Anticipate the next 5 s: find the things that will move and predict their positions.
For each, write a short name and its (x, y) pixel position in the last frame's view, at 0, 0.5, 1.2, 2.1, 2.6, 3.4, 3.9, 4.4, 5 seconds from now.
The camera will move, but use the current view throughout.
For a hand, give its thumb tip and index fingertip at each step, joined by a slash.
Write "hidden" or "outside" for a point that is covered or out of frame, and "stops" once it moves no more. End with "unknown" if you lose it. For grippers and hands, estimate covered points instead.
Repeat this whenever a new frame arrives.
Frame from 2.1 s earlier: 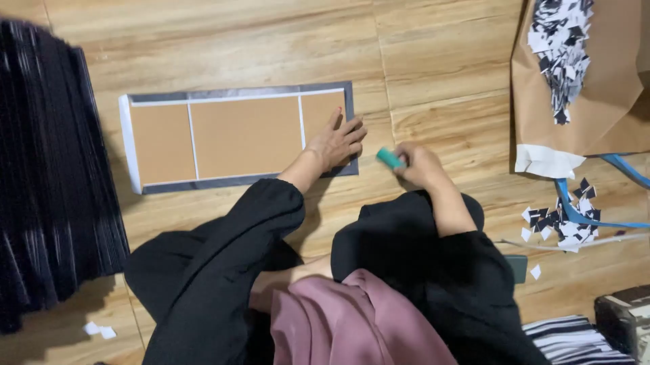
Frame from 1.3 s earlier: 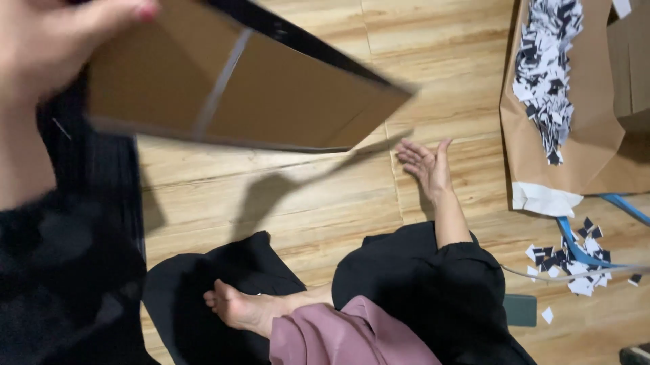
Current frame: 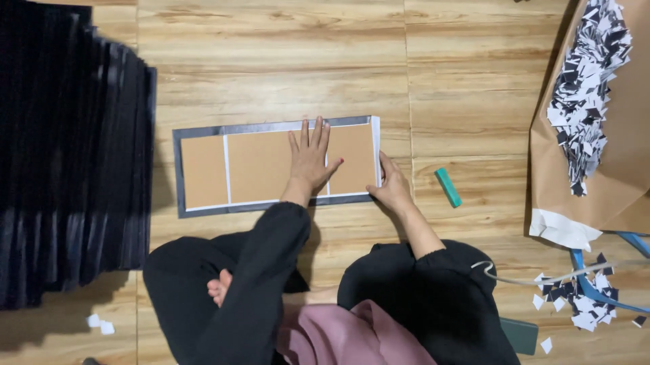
green lighter: (448, 188) (448, 188) (379, 123) (368, 192) (381, 115) (376, 129) (372, 187) (388, 138) (382, 113)
left hand: (343, 158)/(328, 125) (355, 171)/(377, 150) (358, 177)/(370, 151) (355, 173)/(365, 152) (354, 175)/(365, 152) (351, 173)/(355, 134) (349, 165)/(354, 130) (349, 168)/(354, 132) (349, 171)/(353, 133)
right hand: (366, 187)/(379, 151) (365, 184)/(368, 150) (377, 131)/(381, 117) (370, 201)/(374, 186) (380, 126)/(384, 103) (368, 137)/(377, 129) (369, 194)/(367, 177) (383, 144)/(389, 126) (378, 120)/(381, 102)

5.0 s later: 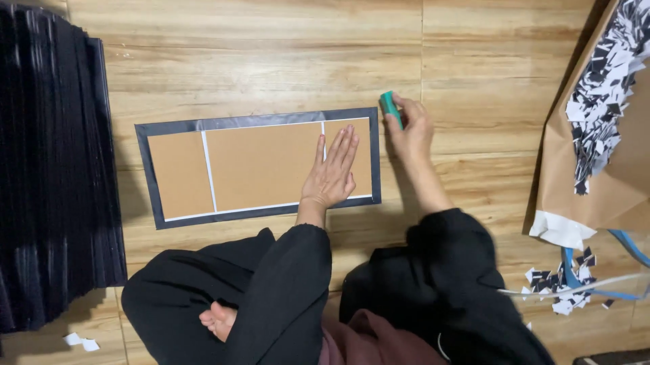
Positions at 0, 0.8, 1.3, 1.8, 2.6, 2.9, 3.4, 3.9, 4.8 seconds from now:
black-wrapped cardboard cover: (264, 167) (264, 165) (264, 168) (270, 170) (306, 158) (307, 156) (303, 146) (303, 144) (299, 142)
green lighter: (391, 109) (381, 146) (380, 203) (403, 218) (473, 263) (462, 216) (452, 174) (291, 142) (396, 78)
left hand: (351, 176)/(358, 136) (351, 175)/(358, 135) (350, 174)/(349, 135) (238, 177)/(215, 125) (229, 167)/(266, 178) (255, 241)/(249, 201) (231, 199)/(192, 171) (233, 199)/(195, 170) (244, 208)/(190, 166)
right hand: (386, 119)/(391, 99) (378, 156)/(381, 145) (380, 219)/(384, 198) (431, 177)/(446, 167) (503, 180)/(487, 166) (429, 205)/(440, 179) (445, 188)/(464, 168) (310, 169)/(307, 164) (397, 97)/(398, 79)

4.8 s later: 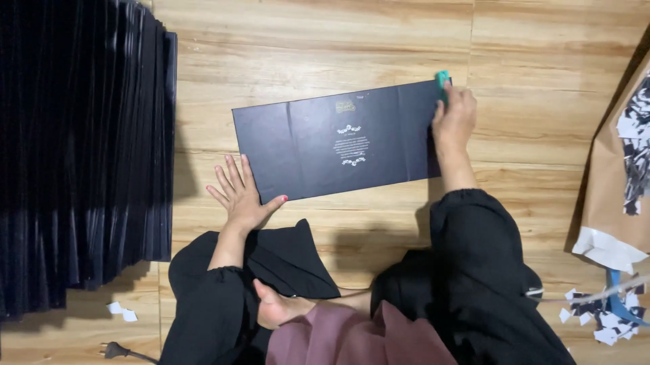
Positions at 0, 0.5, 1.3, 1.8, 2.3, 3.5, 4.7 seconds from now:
black-wrapped cardboard cover: (345, 140) (350, 145) (346, 148) (353, 139) (388, 74) (359, 143) (334, 135)
green lighter: (444, 85) (330, 167) (423, 148) (497, 165) (497, 165) (497, 165) (402, 183)
left hand: (288, 199)/(243, 155) (290, 207)/(245, 160) (291, 209)/(234, 165) (256, 145)/(241, 139) (236, 111)/(217, 114) (226, 100)/(223, 95) (348, 196)/(336, 165)
right hand: (441, 104)/(445, 87) (351, 197)/(342, 184) (423, 167)/(423, 154) (449, 120)/(463, 118) (523, 109)/(543, 107) (432, 230)/(432, 224) (409, 188)/(410, 184)

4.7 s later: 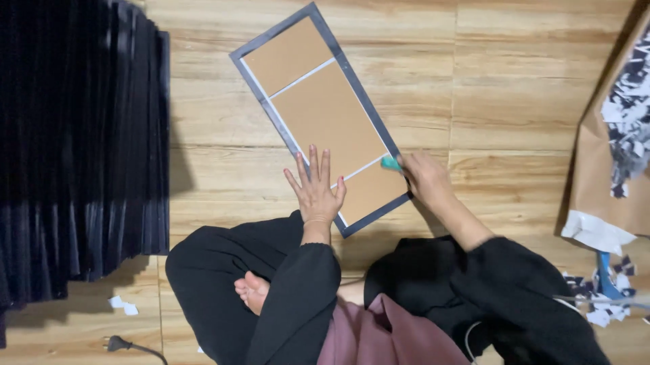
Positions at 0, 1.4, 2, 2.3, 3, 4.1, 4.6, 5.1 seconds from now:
black-wrapped cardboard cover: (325, 120) (323, 122) (330, 125) (363, 112) (314, 127) (308, 128) stops
green lighter: (393, 164) (355, 94) (391, 181) (412, 191) (504, 147) (415, 114) (412, 70) (406, 177)
left hand: (341, 179)/(327, 149) (341, 179)/(326, 149) (282, 143)/(270, 137) (333, 110)/(323, 103) (348, 167)/(335, 134) stops
right hand: (401, 170)/(401, 166) (358, 103)/(358, 85) (395, 176)/(392, 171) (409, 183)/(408, 177) (496, 138)/(522, 127) (412, 122)/(421, 112) (410, 81)/(419, 71) (402, 177)/(410, 168)

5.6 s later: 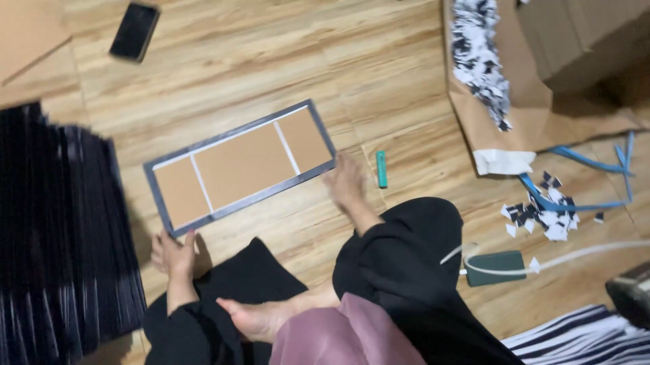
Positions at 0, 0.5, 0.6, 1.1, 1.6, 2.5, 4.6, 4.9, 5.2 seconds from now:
black-wrapped cardboard cover: (243, 166) (257, 180) (257, 181) (271, 186) (268, 191) (264, 186) hidden hidden hidden
left hand: (193, 233)/(165, 227) (188, 238)/(179, 234) (185, 235)/(176, 231) (166, 245)/(149, 231) (161, 240)/(152, 233) (240, 195)/(241, 186) outside (274, 231)/(248, 209) (291, 233)/(266, 208)
right hand: (324, 176)/(338, 154) (341, 169)/(344, 167) (342, 178)/(347, 166) (354, 163)/(362, 148) (354, 169)/(355, 160) (354, 162)/(364, 147) (326, 177)/(329, 166) (344, 179)/(358, 163) (346, 176)/(360, 161)

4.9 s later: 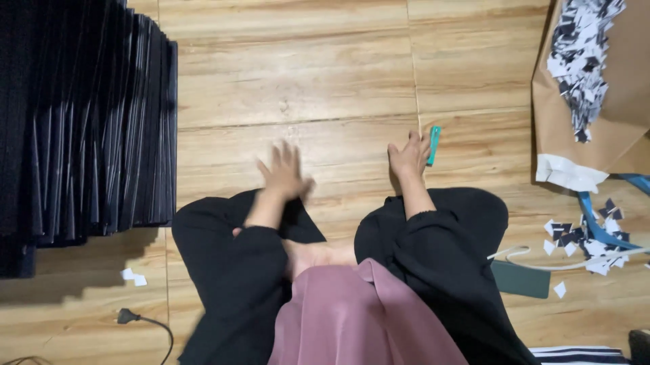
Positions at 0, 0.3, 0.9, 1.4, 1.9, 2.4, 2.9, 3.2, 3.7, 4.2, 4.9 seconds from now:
cardboard cover with white flaps: hidden outside outside outside (371, 80) (358, 81) (342, 85) (337, 104) (325, 92) (312, 95) (323, 79)
left hand: (310, 173)/(290, 145) (324, 180)/(306, 150) (328, 150)/(311, 121) (326, 147)/(308, 117) (314, 156)/(309, 159) (308, 143)/(294, 143) (307, 147)/(291, 145) (307, 175)/(293, 176) (303, 166)/(298, 171) (305, 182)/(291, 183) (308, 129)/(315, 97)
right hand: (390, 146)/(409, 134) (393, 143)/(412, 132) (506, 52)/(502, 58) (453, 44)/(471, 49) (347, 147)/(353, 156) (395, 156)/(395, 160) (369, 160)/(372, 160) (345, 172)/(359, 162) (364, 164)/(376, 158) (367, 160)/(381, 144) (373, 145)/(388, 134)

